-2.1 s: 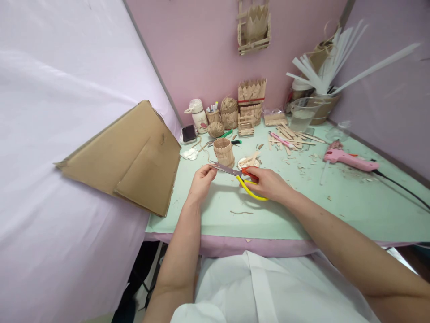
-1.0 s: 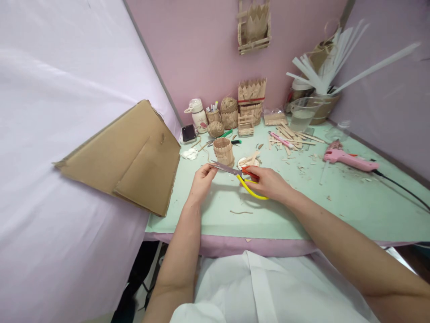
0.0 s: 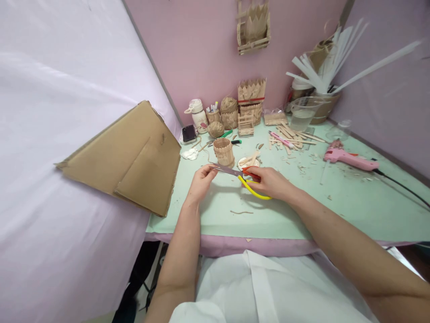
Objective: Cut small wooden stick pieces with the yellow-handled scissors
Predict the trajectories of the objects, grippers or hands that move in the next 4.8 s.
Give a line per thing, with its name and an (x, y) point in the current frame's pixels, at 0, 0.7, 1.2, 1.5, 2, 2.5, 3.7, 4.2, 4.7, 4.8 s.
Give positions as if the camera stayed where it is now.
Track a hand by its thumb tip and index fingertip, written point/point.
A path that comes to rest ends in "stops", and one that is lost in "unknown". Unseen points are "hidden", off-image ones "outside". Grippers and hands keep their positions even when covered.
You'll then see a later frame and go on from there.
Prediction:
yellow-handled scissors: (241, 175) (240, 174) (240, 175) (241, 172) (256, 159) (257, 161) (242, 168) (240, 175) (251, 174) (252, 174)
small wooden stick piece: (216, 168) (216, 168) (216, 169) (218, 167) (229, 175) (242, 178) (226, 168) (226, 169) (234, 163) (235, 163)
left hand: (218, 169)/(220, 168) (217, 170)/(220, 168) (218, 171)/(221, 170) (218, 169)/(221, 169) (232, 174)/(233, 178) (242, 179)/(244, 182) (229, 169)/(226, 169) (227, 168)/(226, 168) (240, 163)/(236, 166) (241, 163)/(237, 166)
right hand: (245, 182)/(246, 179) (244, 182)/(249, 181) (247, 182)/(251, 182) (246, 180)/(251, 181) (244, 177)/(252, 169) (244, 177)/(252, 170) (240, 181)/(249, 178) (239, 188)/(248, 184) unknown

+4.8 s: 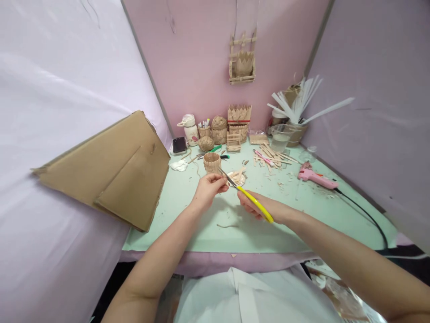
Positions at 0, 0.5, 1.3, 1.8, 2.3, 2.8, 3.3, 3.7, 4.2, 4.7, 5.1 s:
yellow-handled scissors: (240, 188) (246, 190) (246, 190) (267, 162) (248, 172) (233, 181) (232, 181) (232, 185) (232, 186) (232, 188) (231, 192)
small wooden stick piece: (224, 178) (232, 180) (234, 183) (227, 184) (226, 179) (213, 172) (215, 170) (217, 173) (217, 174) (216, 176) (213, 181)
left hand: (230, 178)/(226, 180) (237, 179)/(235, 182) (237, 183)/(236, 184) (233, 185)/(229, 183) (228, 179)/(224, 177) (217, 174)/(215, 173) (217, 174)/(216, 173) (220, 176)/(218, 175) (220, 177)/(219, 176) (218, 179)/(218, 177) (213, 185)/(214, 183)
right hand: (236, 195)/(249, 204) (241, 192)/(252, 205) (240, 193)/(259, 206) (260, 161)/(264, 175) unknown

